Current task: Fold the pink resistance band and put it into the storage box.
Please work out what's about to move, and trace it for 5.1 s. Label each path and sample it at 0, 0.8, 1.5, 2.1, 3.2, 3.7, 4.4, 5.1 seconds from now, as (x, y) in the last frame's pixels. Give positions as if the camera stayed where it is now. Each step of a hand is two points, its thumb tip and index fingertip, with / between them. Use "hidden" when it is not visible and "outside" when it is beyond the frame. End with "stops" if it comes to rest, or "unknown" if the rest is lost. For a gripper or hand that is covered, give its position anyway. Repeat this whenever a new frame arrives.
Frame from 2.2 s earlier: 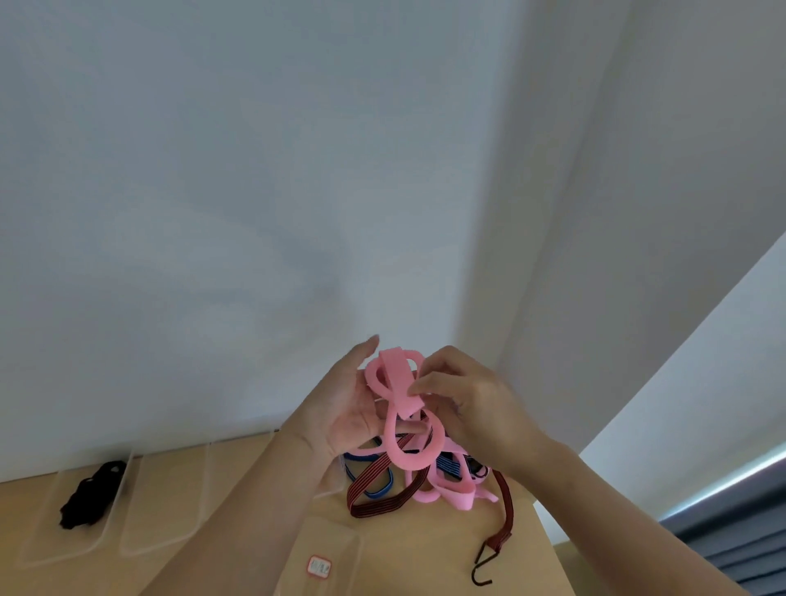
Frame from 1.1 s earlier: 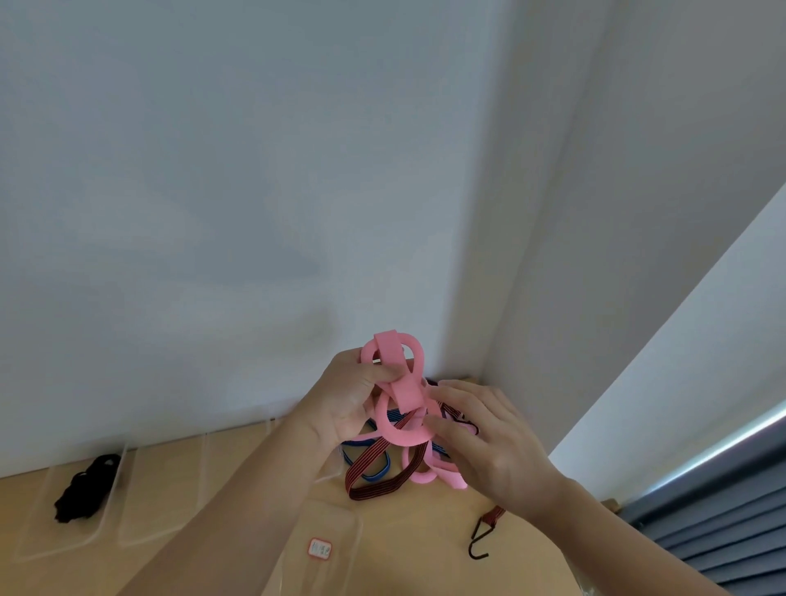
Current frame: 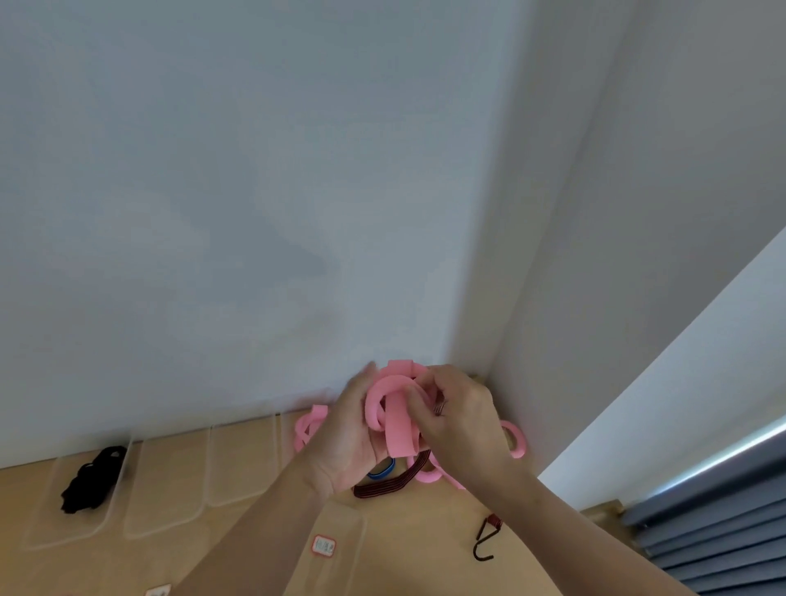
pink figure-eight resistance band: (398, 406) (402, 408) (392, 414) (334, 425) (303, 425) (303, 419) (300, 434) (305, 431)
left hand: (391, 365)/(432, 387) (404, 371)/(422, 388) (396, 378)/(412, 379) (363, 427)/(361, 402) (306, 432)/(323, 424) (310, 430)/(324, 425) (314, 436)/(318, 432) (311, 430)/(316, 425)
right hand: (411, 387)/(417, 398) (419, 390)/(418, 369) (412, 388)/(407, 371) (371, 423)/(357, 428) (335, 444)/(340, 447) (341, 445)/(347, 463) (318, 468)/(325, 473) (297, 488)/(322, 475)

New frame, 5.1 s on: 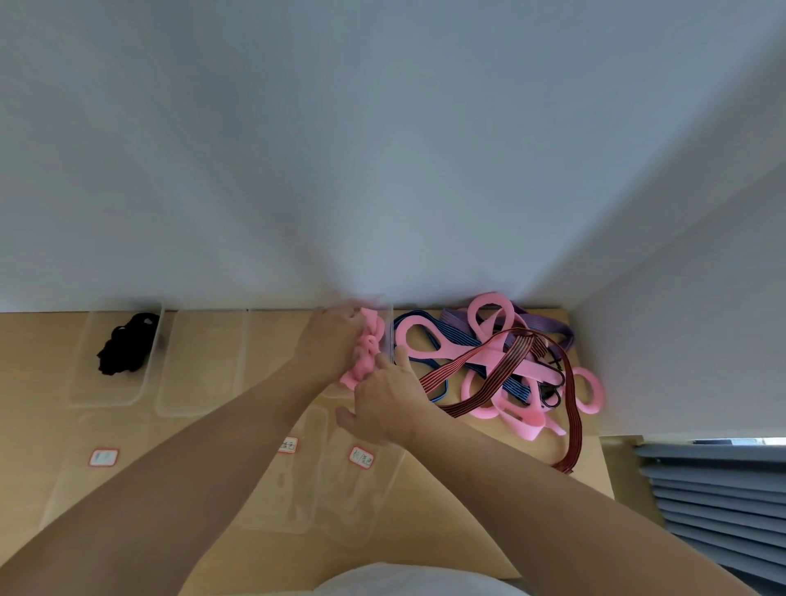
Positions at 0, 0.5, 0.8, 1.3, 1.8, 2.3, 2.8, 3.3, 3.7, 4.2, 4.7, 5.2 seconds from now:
pink figure-eight resistance band: (361, 365) (361, 373) (394, 413) stops
pink figure-eight resistance band: (467, 353) (467, 353) (467, 353) (449, 351) (433, 349) (465, 341) (516, 302) (546, 273) (560, 258) (564, 329) (582, 312) (598, 329)
right hand: (340, 404)/(366, 389) (374, 407)/(362, 384) (414, 381)/(418, 391) (475, 329)/(464, 331) (453, 348)/(451, 346) (463, 327)/(463, 322) (530, 294)/(539, 292) (569, 246)/(582, 242) (600, 222)/(616, 220) (612, 288)/(628, 270) (660, 296)/(667, 258) (705, 277)/(680, 272)

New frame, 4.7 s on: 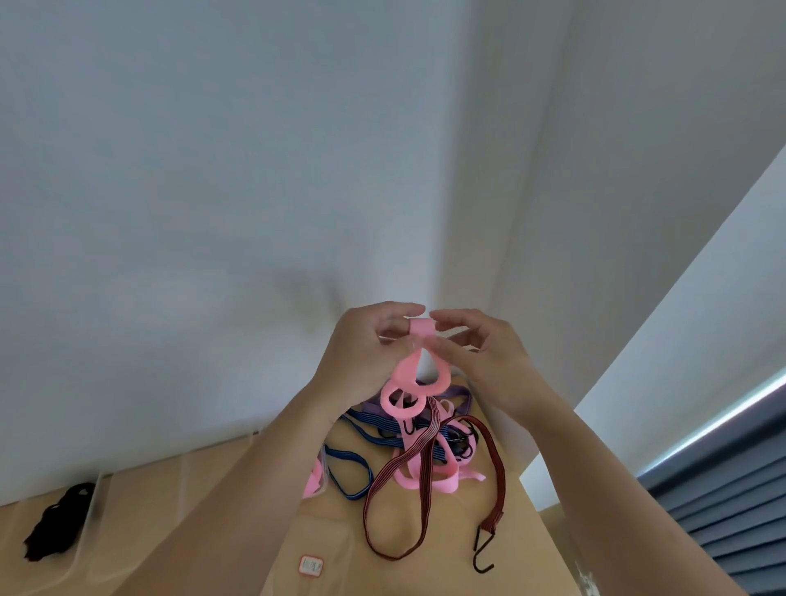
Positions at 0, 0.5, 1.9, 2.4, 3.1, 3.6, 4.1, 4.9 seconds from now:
pink figure-eight resistance band: (416, 362) (408, 366) (389, 367) (395, 353) (386, 389) (379, 390) (376, 389) (368, 382)
left hand: (416, 337)/(424, 310) (405, 328)/(404, 286) (382, 320)/(389, 314) (397, 369)/(403, 361) (388, 351)/(398, 368) (347, 334)/(382, 354) (382, 384)/(390, 354) (382, 388)/(388, 349)
right hand: (429, 337)/(431, 316) (418, 319)/(411, 320) (396, 320)/(384, 322) (404, 304)/(392, 306) (404, 329)/(386, 320) (399, 380)/(384, 366) (414, 389)/(382, 377) (384, 374)/(380, 374)

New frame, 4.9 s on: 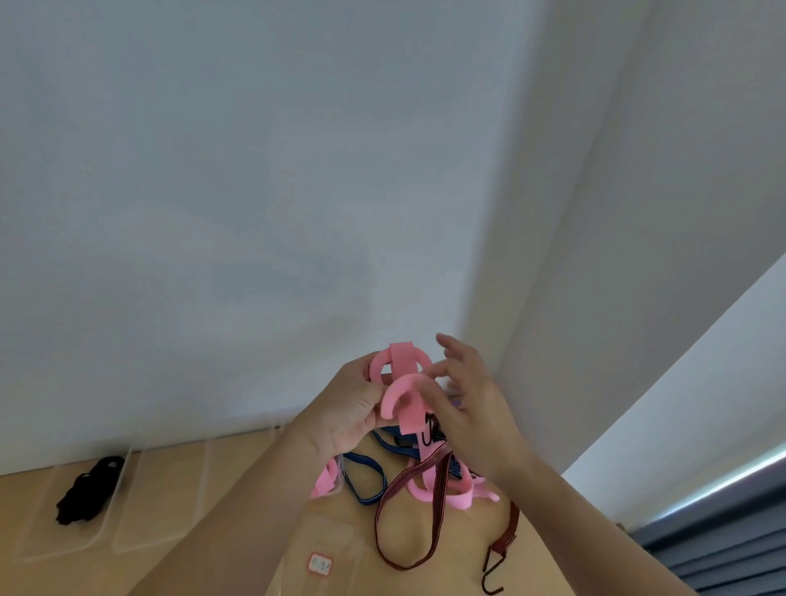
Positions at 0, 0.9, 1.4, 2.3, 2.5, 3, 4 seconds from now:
pink figure-eight resistance band: (403, 386) (409, 395) (395, 386) (363, 379) (339, 388) (316, 415) (318, 439)
left hand: (413, 394)/(421, 357) (405, 387)/(426, 382) (400, 374)/(412, 371) (359, 403)/(348, 372) (334, 407)/(323, 377) (304, 437)/(306, 406) (309, 441)/(314, 424)
right hand: (418, 380)/(413, 380) (419, 373)/(424, 343) (415, 368)/(413, 360) (370, 371)/(372, 347) (347, 383)/(345, 356) (306, 438)/(293, 409) (315, 478)/(312, 441)

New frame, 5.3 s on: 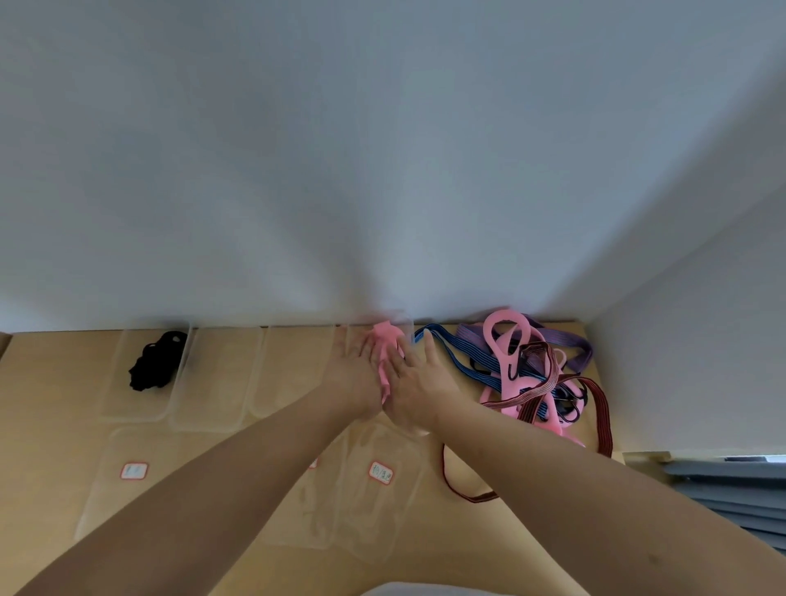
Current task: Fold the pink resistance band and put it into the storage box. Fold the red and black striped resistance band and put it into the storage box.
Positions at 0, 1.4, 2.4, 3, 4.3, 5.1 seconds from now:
red and black striped band with hooks: (536, 392) (536, 392) (536, 392) (536, 392) (664, 409) (761, 406)
left hand: (385, 379)/(383, 339) (483, 354)/(472, 306) (539, 472)/(521, 476) (604, 499)/(598, 492) (747, 500)/(738, 423) outside
right hand: (381, 390)/(381, 350) (525, 350)/(519, 315) (648, 451)/(635, 457) (606, 516)/(599, 520) (771, 498)/(753, 473) outside

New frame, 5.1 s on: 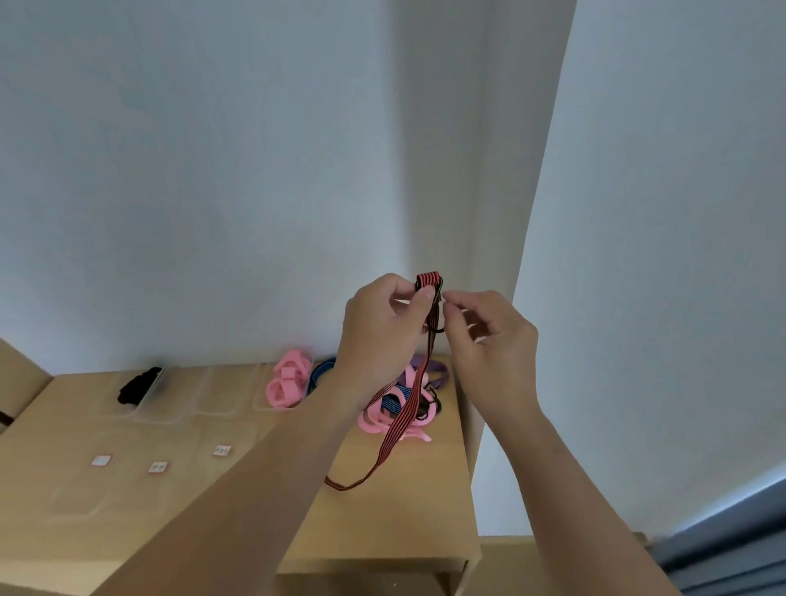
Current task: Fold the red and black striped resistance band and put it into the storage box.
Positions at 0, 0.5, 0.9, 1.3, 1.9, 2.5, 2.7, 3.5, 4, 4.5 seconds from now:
red and black striped band with hooks: (427, 338) (424, 329) (400, 327) (375, 332) (334, 304) (344, 307) (344, 309) (383, 293) (376, 290) (369, 278)
left hand: (429, 285)/(426, 302) (433, 264)/(430, 244) (382, 240)/(390, 234) (333, 237)/(338, 231) (303, 237)/(311, 226) (338, 272)/(346, 275) (343, 265)/(349, 275) (366, 287)/(362, 275) (351, 280)/(347, 264) (342, 270)/(339, 252)
right hand: (451, 308)/(441, 298) (434, 277)/(430, 268) (386, 309)/(398, 282) (340, 290)/(334, 276) (308, 240)/(314, 214) (357, 260)/(355, 234) (370, 270)/(367, 249) (377, 286)/(367, 286) (372, 288)/(365, 278) (369, 253)/(355, 259)

